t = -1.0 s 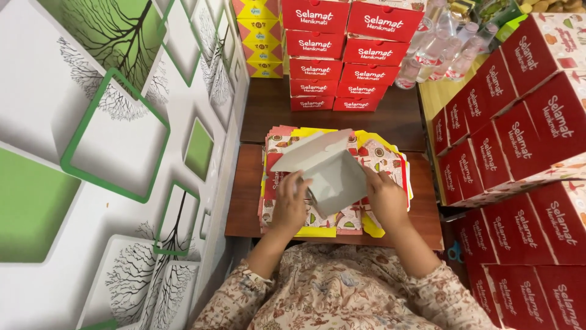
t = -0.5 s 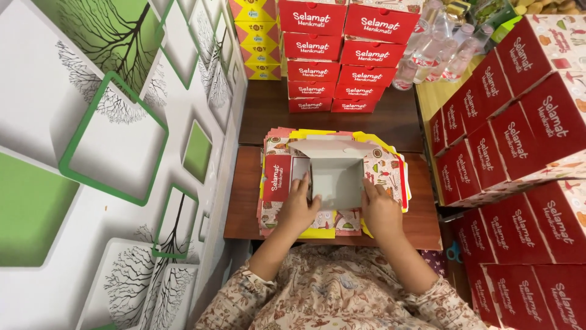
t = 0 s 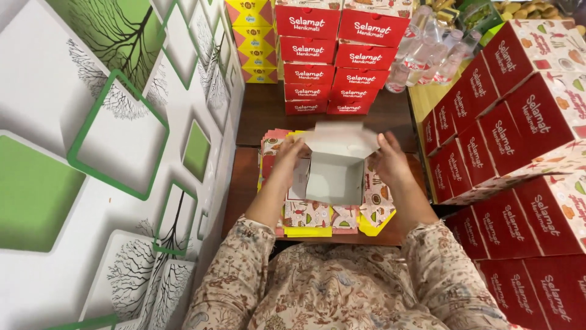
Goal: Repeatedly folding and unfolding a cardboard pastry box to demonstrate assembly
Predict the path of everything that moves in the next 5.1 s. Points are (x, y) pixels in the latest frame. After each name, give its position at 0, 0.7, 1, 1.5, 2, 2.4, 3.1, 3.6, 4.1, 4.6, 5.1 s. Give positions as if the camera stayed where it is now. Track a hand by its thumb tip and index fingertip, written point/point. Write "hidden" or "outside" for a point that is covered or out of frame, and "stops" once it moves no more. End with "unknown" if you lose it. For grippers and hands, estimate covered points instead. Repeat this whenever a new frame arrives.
red patterned pastry box: (336, 171) (344, 181) (345, 182) (342, 179) (340, 181) (339, 183) (385, 141) (399, 107) (399, 101) (394, 99) (385, 102)
left hand: (302, 139)/(291, 137) (307, 193)/(314, 170) (311, 190)/(313, 168) (310, 196)/(311, 167) (319, 205)/(319, 186) (308, 205)/(316, 199) (302, 198)/(299, 183) stops
right hand: (380, 134)/(390, 133) (371, 200)/(369, 176) (372, 193)/(370, 173) (363, 203)/(363, 174) (356, 209)/(359, 190) (362, 211)/(358, 205) (405, 164)/(403, 164) (409, 136)/(413, 119) (411, 118)/(413, 114) (415, 114)/(411, 109) (405, 118)/(404, 113)

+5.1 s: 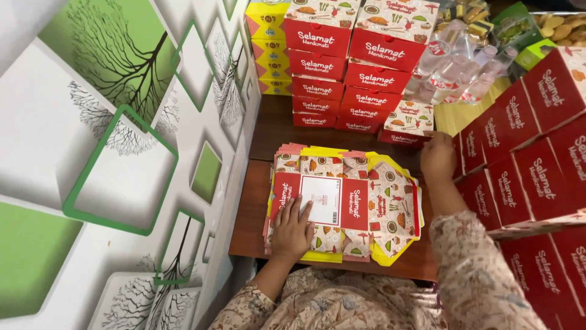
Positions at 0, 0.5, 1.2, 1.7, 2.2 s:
left hand: (312, 223)/(311, 203) (306, 220)/(279, 195) (290, 212)/(274, 191) (292, 211)/(278, 195) (299, 215)/(280, 199)
right hand: (428, 141)/(428, 135) (395, 219)/(421, 202) (394, 225)/(413, 209) stops

